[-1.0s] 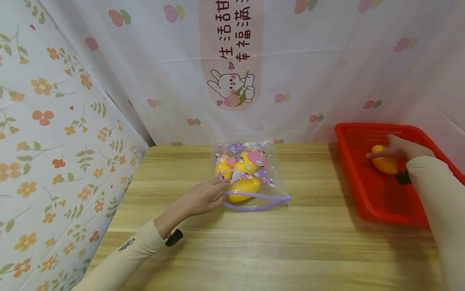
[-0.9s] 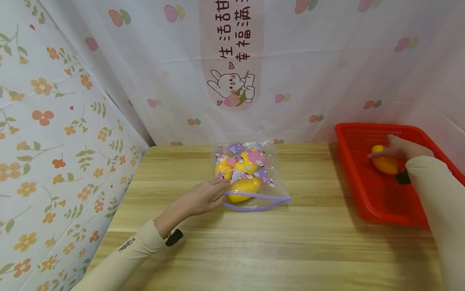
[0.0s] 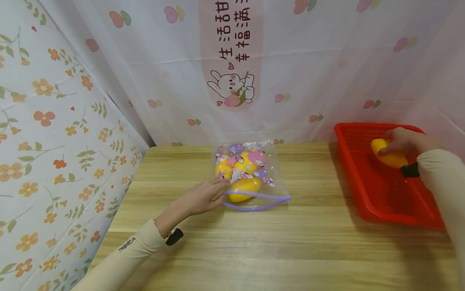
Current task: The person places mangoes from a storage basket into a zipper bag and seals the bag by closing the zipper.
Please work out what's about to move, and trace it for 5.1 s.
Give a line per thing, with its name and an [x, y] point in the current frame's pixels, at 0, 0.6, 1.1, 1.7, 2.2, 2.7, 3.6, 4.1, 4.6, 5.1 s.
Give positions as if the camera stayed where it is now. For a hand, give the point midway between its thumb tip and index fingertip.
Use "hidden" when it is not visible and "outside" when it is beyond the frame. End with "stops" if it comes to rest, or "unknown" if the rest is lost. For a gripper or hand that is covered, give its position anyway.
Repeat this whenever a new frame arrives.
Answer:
yellow mango: [389, 153] [393, 142] [392, 142] [387, 146] [377, 148] [363, 150] [345, 156] [332, 164] [327, 175] [319, 185]

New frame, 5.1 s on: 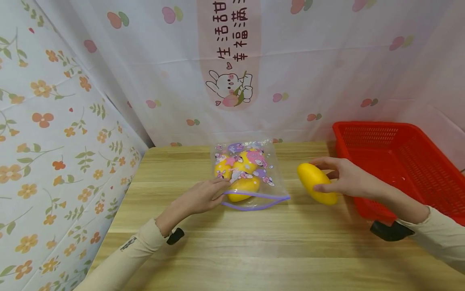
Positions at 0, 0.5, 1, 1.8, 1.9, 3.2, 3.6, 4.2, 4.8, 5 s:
yellow mango: [317, 184] [309, 191] [303, 195] [293, 204] [291, 206] [270, 216] [263, 220] [259, 223] [250, 217] [248, 216]
right hand: [314, 176] [306, 183] [300, 187] [291, 196] [289, 198] [267, 207] [260, 210] [258, 216] [254, 209] [253, 207]

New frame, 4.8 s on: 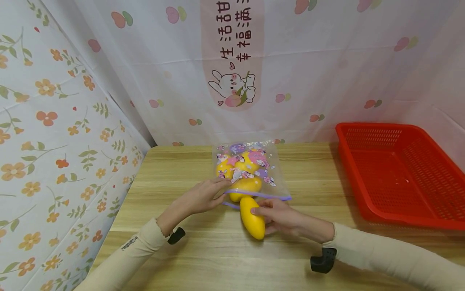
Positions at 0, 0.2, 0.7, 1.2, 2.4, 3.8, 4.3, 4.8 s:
yellow mango: [252, 217] [250, 216] [247, 213] [246, 209] [243, 200] [236, 188] [233, 186] [232, 186]
right hand: [255, 210] [254, 208] [251, 204] [252, 201] [248, 198] [243, 191] [241, 194] [243, 199]

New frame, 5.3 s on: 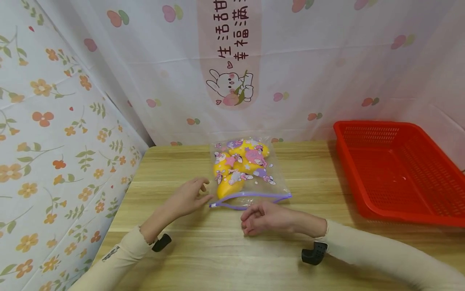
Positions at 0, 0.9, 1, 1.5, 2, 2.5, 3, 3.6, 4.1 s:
left hand: [214, 192] [213, 203] [212, 202] [212, 203] [213, 206] stops
right hand: [247, 224] [260, 203] [261, 199] [258, 184] [245, 192] [234, 201] [224, 203] [218, 205] [216, 203]

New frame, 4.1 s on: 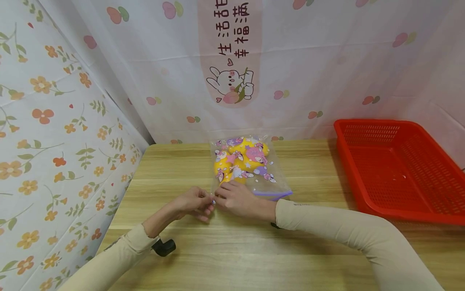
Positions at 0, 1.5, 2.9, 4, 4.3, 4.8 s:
right hand: [217, 201] [220, 199] [226, 201] [233, 200] stops

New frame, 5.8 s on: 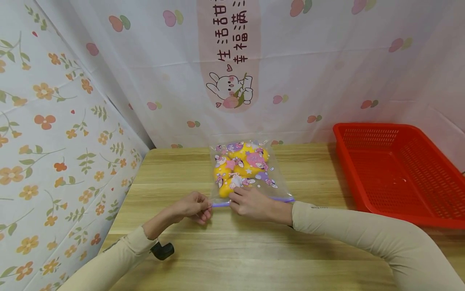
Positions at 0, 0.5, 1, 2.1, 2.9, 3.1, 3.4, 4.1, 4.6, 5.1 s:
right hand: [236, 203] [237, 204] [238, 204] [239, 204] [241, 203] [242, 203] [244, 203] stops

